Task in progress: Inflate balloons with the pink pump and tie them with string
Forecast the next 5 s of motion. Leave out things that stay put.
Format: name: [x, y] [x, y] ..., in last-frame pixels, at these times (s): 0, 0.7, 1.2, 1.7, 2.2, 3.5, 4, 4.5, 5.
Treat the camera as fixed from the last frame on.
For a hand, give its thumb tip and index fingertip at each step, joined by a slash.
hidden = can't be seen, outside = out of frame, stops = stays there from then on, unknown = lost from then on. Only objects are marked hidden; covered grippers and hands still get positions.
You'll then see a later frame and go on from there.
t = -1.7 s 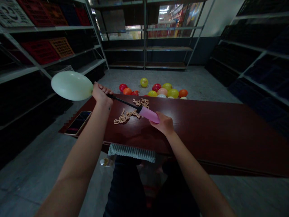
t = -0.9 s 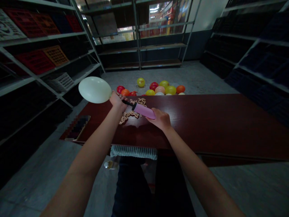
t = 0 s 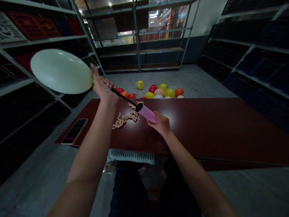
pale green balloon: [62, 72] [89, 99] [51, 86] [93, 80] [87, 104] [99, 89] [59, 102] [58, 85] [99, 98]
pink hand pump: [144, 111] [138, 116] [138, 116] [145, 110] [137, 117] [142, 113] [135, 118] [142, 115] [143, 114]
left hand: [92, 66]/[102, 83] [111, 96]/[112, 102] [79, 79]/[90, 92] [116, 77]/[123, 91] [111, 99]/[111, 105] [123, 92]/[123, 98] [92, 97]/[90, 103] [91, 81]/[98, 90] [119, 91]/[126, 101]
right hand: [149, 119]/[152, 114] [145, 123]/[148, 118] [145, 123]/[148, 116] [149, 119]/[153, 113] [144, 124]/[147, 118] [146, 121]/[149, 115] [144, 125]/[146, 118] [148, 122]/[151, 115] [148, 121]/[152, 116]

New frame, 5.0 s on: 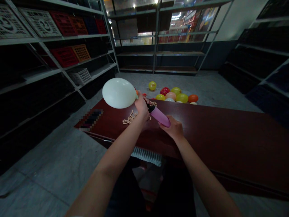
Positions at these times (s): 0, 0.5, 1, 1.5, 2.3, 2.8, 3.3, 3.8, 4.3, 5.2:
pale green balloon: [119, 93] [113, 95] [91, 90] [119, 93] [91, 91] [114, 76] [116, 91] [85, 92] [105, 78] [97, 102]
pink hand pump: [157, 114] [155, 116] [149, 117] [157, 114] [149, 117] [157, 112] [152, 114] [148, 117] [159, 111] [149, 119]
left hand: [138, 89]/[143, 100] [130, 95]/[137, 104] [109, 90]/[112, 94] [137, 89]/[141, 98] [114, 91]/[115, 95] [132, 81]/[138, 90] [133, 93]/[137, 99] [109, 92]/[111, 96] [127, 79]/[133, 89] [115, 99]/[118, 102]
right hand: [160, 122]/[164, 117] [158, 124]/[162, 118] [156, 125]/[159, 118] [159, 122]/[163, 117] [155, 125]/[159, 119] [160, 122]/[164, 117] [156, 123]/[160, 117] [155, 125]/[158, 119] [161, 120]/[166, 114] [159, 126]/[160, 120]

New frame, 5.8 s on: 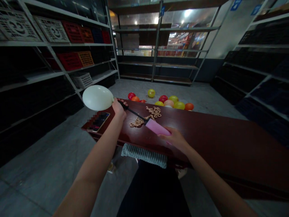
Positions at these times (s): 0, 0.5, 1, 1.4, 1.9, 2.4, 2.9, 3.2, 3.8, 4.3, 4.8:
pale green balloon: [98, 98] [103, 93] [122, 92] [123, 88] [111, 98] [118, 104] [106, 98] [111, 103] [109, 98] [97, 86] [128, 95]
pink hand pump: [153, 125] [151, 124] [153, 120] [152, 123] [156, 133] [151, 124] [154, 130] [155, 127] [151, 121] [153, 120] [157, 118]
left hand: [116, 98]/[118, 100] [118, 95]/[120, 97] [136, 98]/[139, 103] [137, 99]/[140, 103] [123, 104]/[126, 106] [135, 105]/[137, 109] [121, 104]/[123, 105] [127, 108]/[130, 109] [127, 104]/[131, 107] [118, 94]/[122, 96] [145, 101]/[147, 105]
right hand: [158, 134]/[159, 132] [159, 136]/[159, 134] [155, 127]/[157, 128] [152, 133]/[153, 128] [160, 144]/[161, 140] [154, 133]/[155, 129] [159, 141]/[161, 136] [159, 136]/[161, 132] [155, 127]/[157, 120] [157, 127]/[159, 120] [161, 126]/[163, 119]

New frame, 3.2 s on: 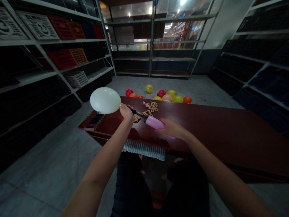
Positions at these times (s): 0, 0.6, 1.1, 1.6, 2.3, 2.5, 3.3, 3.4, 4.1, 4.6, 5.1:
pale green balloon: [105, 100] [103, 95] [89, 83] [123, 91] [85, 85] [97, 85] [93, 91] [86, 89] [129, 54] [115, 91] [91, 66]
pink hand pump: [152, 122] [147, 116] [150, 115] [154, 113] [148, 116] [152, 114] [148, 116] [147, 116] [159, 111] [150, 115] [150, 114]
left hand: [123, 104]/[126, 105] [123, 100]/[127, 103] [112, 91]/[116, 92] [140, 97]/[144, 100] [110, 92]/[113, 93] [123, 90]/[127, 94] [114, 95]/[116, 96] [112, 93]/[114, 94] [145, 80]/[148, 85] [132, 97]/[136, 100] [116, 81]/[121, 85]
right hand: [156, 130]/[158, 126] [152, 122]/[154, 115] [155, 122]/[156, 115] [158, 120]/[160, 114] [153, 123]/[155, 116] [155, 121]/[157, 115] [153, 123]/[154, 116] [152, 123]/[154, 116] [157, 118]/[161, 113] [154, 122]/[157, 115] [154, 121]/[156, 114]

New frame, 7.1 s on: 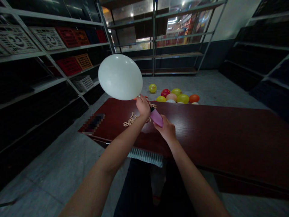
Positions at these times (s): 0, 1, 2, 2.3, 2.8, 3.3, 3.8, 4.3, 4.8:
pale green balloon: [120, 77] [93, 68] [81, 80] [77, 84] [107, 109] [78, 103] [105, 70] [101, 101] [75, 107]
pink hand pump: [155, 116] [151, 116] [141, 121] [148, 118] [144, 120] [141, 121] [152, 113] [145, 119] [142, 121]
left hand: [141, 94]/[144, 100] [122, 82]/[126, 86] unknown
right hand: [155, 122]/[159, 116] [154, 123]/[158, 116] [147, 128]/[149, 120] [152, 125]/[154, 118] [151, 127]/[152, 119] [148, 127]/[149, 120] [154, 122]/[158, 115] [151, 126]/[152, 118] [150, 127]/[151, 120]

